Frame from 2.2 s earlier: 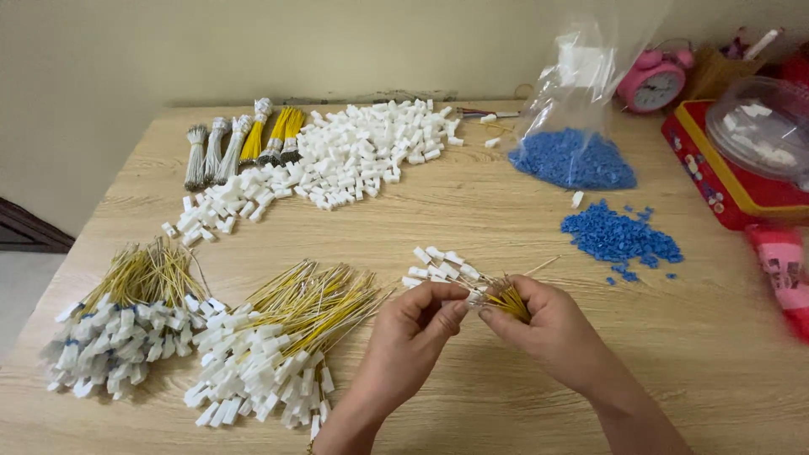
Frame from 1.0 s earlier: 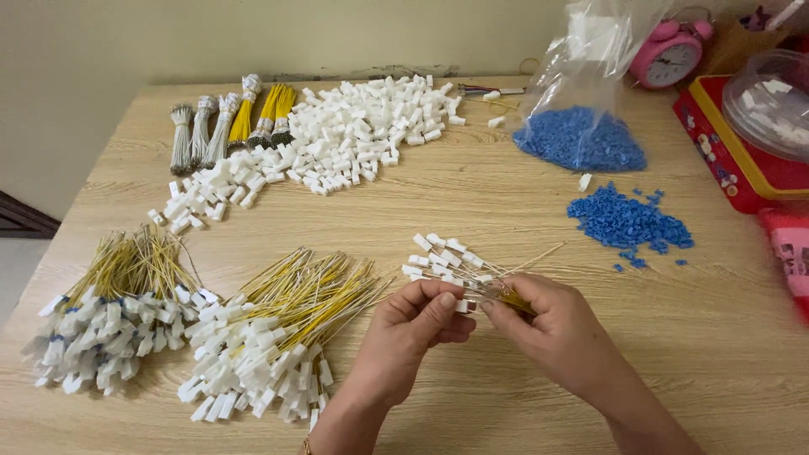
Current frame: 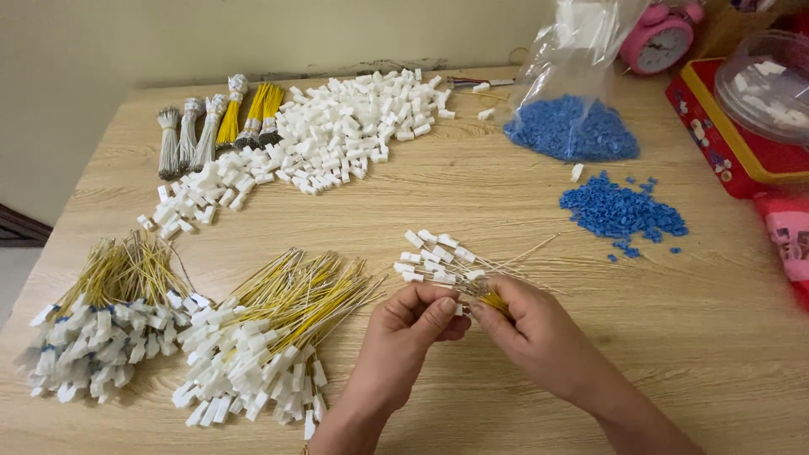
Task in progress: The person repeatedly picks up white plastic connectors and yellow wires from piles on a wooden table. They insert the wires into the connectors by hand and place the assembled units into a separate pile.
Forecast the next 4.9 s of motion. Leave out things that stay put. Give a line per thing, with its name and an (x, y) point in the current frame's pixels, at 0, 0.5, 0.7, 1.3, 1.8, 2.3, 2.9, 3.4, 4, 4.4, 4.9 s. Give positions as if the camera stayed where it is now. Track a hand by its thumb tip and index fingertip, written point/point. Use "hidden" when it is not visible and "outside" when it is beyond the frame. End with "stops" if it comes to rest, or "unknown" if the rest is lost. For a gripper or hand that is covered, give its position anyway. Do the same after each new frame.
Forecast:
bunch of yellow wires: (493, 300) (501, 284) (573, 238) (538, 268) (529, 276) (520, 288) (513, 291) (504, 295) (543, 255) (546, 270) (537, 265)
white connector with wire: (459, 310) hidden hidden hidden hidden (435, 339) stops
white connector with wire: hidden (441, 289) (441, 289) (438, 293) (435, 297) (466, 292) (468, 299) (466, 300) (453, 339) stops
left hand: (448, 303)/(456, 301) (451, 317)/(456, 315) (440, 328)/(433, 324) (478, 277)/(473, 269) (470, 284)/(476, 272) (456, 291)/(467, 283) (455, 298)/(467, 288) (454, 299)/(463, 291) (444, 323)/(444, 313) (431, 244)/(439, 232) (433, 241)/(435, 239)
right hand: (479, 310)/(476, 304) (488, 301)/(481, 312) (555, 250)/(540, 256) (519, 280)/(514, 276) (509, 286)/(505, 288) (498, 297)/(494, 296) (486, 305)/(498, 309) (487, 305)/(487, 299) (536, 273)/(518, 270) (523, 282)/(520, 276) (512, 279)/(509, 278)

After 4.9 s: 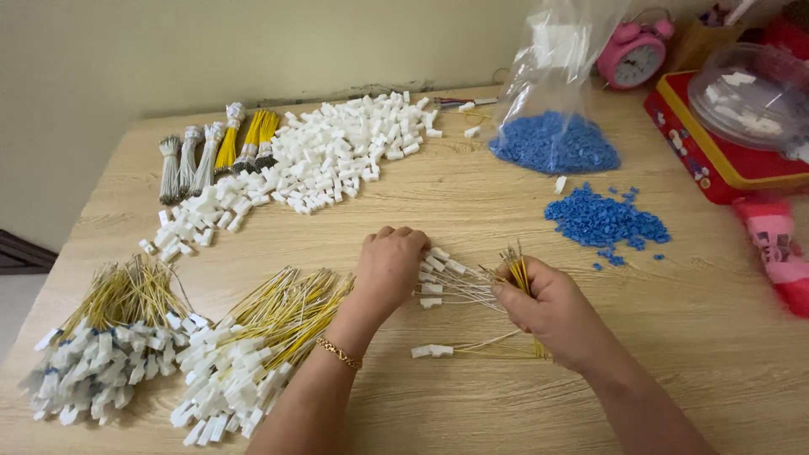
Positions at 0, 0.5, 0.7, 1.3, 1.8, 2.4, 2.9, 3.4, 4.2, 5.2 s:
bunch of yellow wires: (520, 274) (520, 277) (513, 289) (488, 309) (484, 309) (482, 317) (535, 263) (531, 279) (502, 298) (497, 301)
white connector with wire: hidden (417, 250) (412, 291) (434, 308) (435, 313) (439, 321) (425, 333) (425, 333) hidden hidden
white connector with wire: (439, 254) (439, 254) (439, 254) (439, 254) (439, 254) (439, 254) (439, 254) (437, 236) hidden (441, 308)
left hand: (421, 253)/(423, 251) (415, 252)/(423, 235) (429, 295)/(440, 284) (434, 315)/(440, 293) (439, 319)/(442, 299) (447, 323)/(446, 316) (429, 264)/(433, 247) (440, 240)/(434, 237) (451, 306)/(454, 304) (445, 310)/(454, 295)
right hand: (497, 289)/(494, 288) (496, 293)/(495, 293) (489, 302)/(480, 297) (464, 319)/(464, 305) (461, 322)/(454, 304) (467, 325)/(468, 318) (525, 271)/(522, 265) (511, 290)/(503, 296) (476, 311)/(477, 305) (480, 311)/(480, 305)

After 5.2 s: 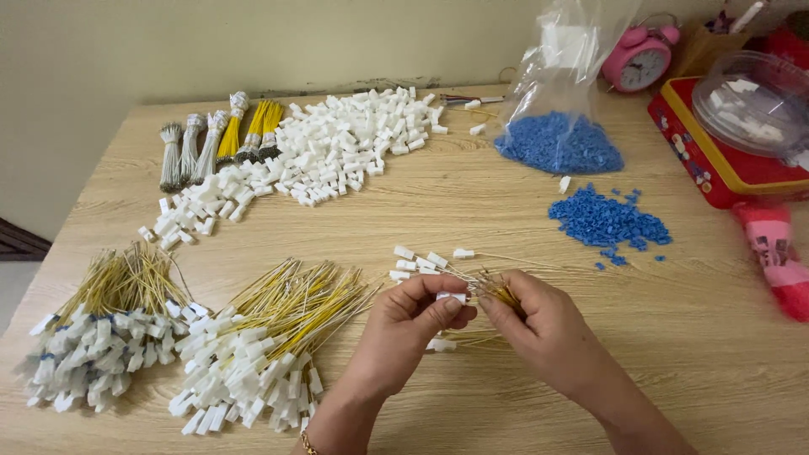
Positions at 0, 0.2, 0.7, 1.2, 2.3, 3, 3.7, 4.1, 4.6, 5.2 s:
bunch of yellow wires: (504, 293) (500, 297) (494, 300) (551, 254) (524, 277) (495, 280) (503, 291) (506, 286) (505, 296) (496, 295)
white connector with wire: (463, 253) (463, 253) (463, 253) (463, 253) (454, 282) hidden hidden hidden (456, 300) (457, 301)
left hand: (452, 302)/(461, 287) (454, 302)/(465, 289) (456, 301)/(467, 291) (440, 327)/(441, 319) (461, 292)/(462, 278) (454, 289)/(461, 280) (463, 295)/(467, 295) (459, 293)/(466, 290) (454, 302)/(463, 289) (454, 302)/(464, 291)
right hand: (487, 303)/(487, 298) (484, 307)/(486, 299) (478, 307)/(480, 297) (535, 260)/(517, 261) (502, 290)/(497, 289) (485, 293)/(485, 292) (480, 307)/(477, 297) (489, 302)/(484, 300) (488, 307)/(495, 305) (483, 305)/(488, 302)

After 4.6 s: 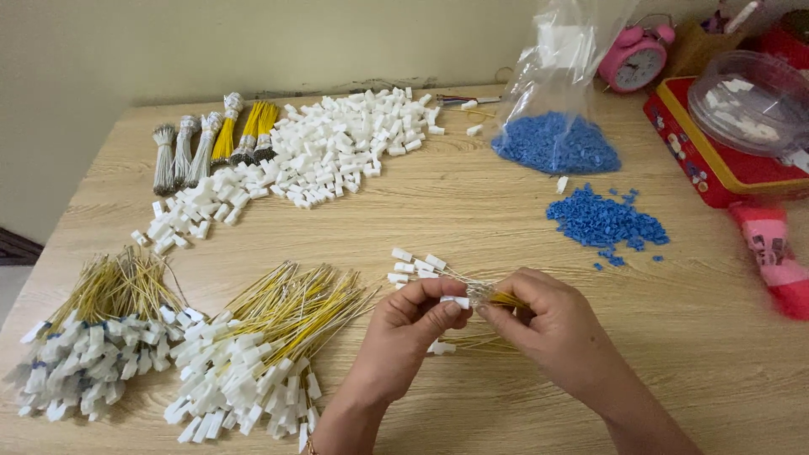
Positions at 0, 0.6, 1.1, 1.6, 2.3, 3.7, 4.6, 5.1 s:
bunch of yellow wires: (504, 298) (495, 297) (495, 287) (533, 264) (520, 289) (501, 293) (503, 293) (491, 303)
white connector with wire: (455, 302) (456, 303) (448, 313) (428, 337) (428, 337) hidden hidden hidden
white connector with wire: hidden hidden (436, 283) (436, 283) (436, 298) hidden (459, 301) (461, 307)
left hand: (453, 305)/(462, 291) (453, 305)/(463, 293) (449, 316)/(456, 305) (440, 269)/(441, 259) (442, 308)/(425, 302) (458, 293)/(461, 303) (449, 295)/(462, 290) (451, 301)/(459, 299)
right hand: (488, 310)/(495, 307) (483, 308)/(488, 305) (484, 303)/(488, 310) (520, 277)/(515, 275) (502, 300)/(505, 308) (482, 303)/(478, 299) (487, 309)/(486, 304) (480, 311)/(484, 312)

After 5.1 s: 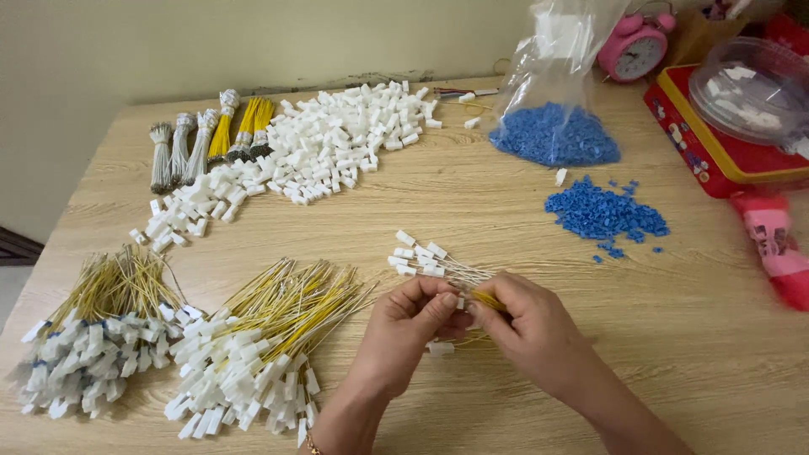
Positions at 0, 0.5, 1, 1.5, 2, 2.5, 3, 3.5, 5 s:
bunch of yellow wires: (487, 298) (517, 254) (507, 275) (520, 276) (507, 286) (503, 292) (496, 294) (489, 291) (497, 282)
white connector with wire: (458, 302) (433, 312) (433, 312) (433, 312) hidden hidden hidden hidden hidden
white connector with wire: hidden hidden hidden (443, 263) (450, 292) (449, 296) (454, 300) (455, 298) (432, 319)
white connector with wire: hidden hidden hidden hidden (410, 264) (410, 264) (410, 264) (410, 264) (444, 296)
left hand: (447, 297)/(455, 294) (429, 283)/(425, 272) (436, 272)/(432, 265) (447, 270)/(449, 254) (444, 295)/(452, 280) (439, 296)/(447, 284) (441, 296)/(452, 289) (444, 295)/(454, 289) (443, 278)/(444, 269)
right hand: (475, 306)/(479, 307) (515, 267)/(510, 260) (498, 289)/(491, 279) (502, 289)/(494, 288) (485, 301)/(488, 294) (485, 305)/(486, 291) (481, 305)/(485, 299) (476, 309)/(479, 299) (484, 294)/(475, 287)

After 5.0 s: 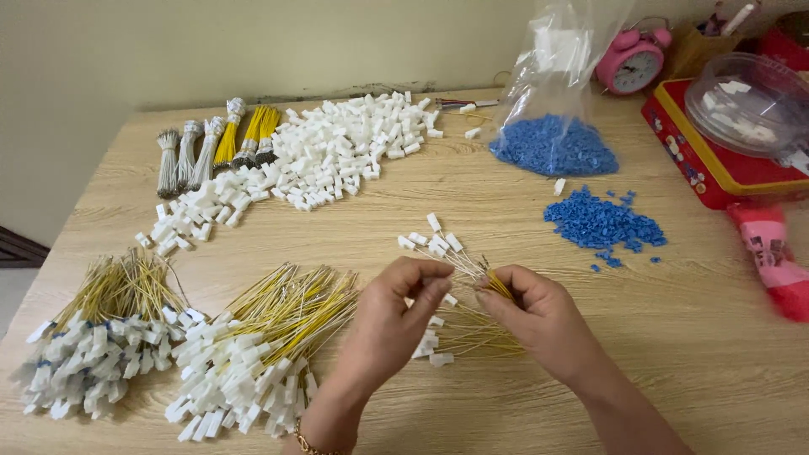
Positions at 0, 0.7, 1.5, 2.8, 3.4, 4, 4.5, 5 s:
bunch of yellow wires: (498, 286) (497, 289) (506, 290) (482, 300) (491, 270) (517, 270) (507, 270) (503, 269)
white connector with wire: (446, 298) (450, 298) (454, 297) (459, 305) (450, 303) (463, 287) (463, 287) hidden
white connector with wire: (406, 243) (406, 243) (406, 243) (406, 243) (406, 243) (424, 230) (472, 248) (469, 245)
left hand: (445, 281)/(446, 273) (458, 294)/(463, 297) (450, 288)/(460, 283) (456, 298)/(462, 302) (441, 306)/(436, 302) (418, 244)/(420, 236) (449, 274)/(455, 264) (442, 265)/(454, 263)
right hand: (485, 298)/(476, 291) (480, 302)/(476, 291) (485, 304)/(483, 299) (473, 310)/(481, 310) (477, 284)/(490, 305) (502, 279)/(498, 282) (494, 278)/(494, 275) (489, 278)/(495, 272)

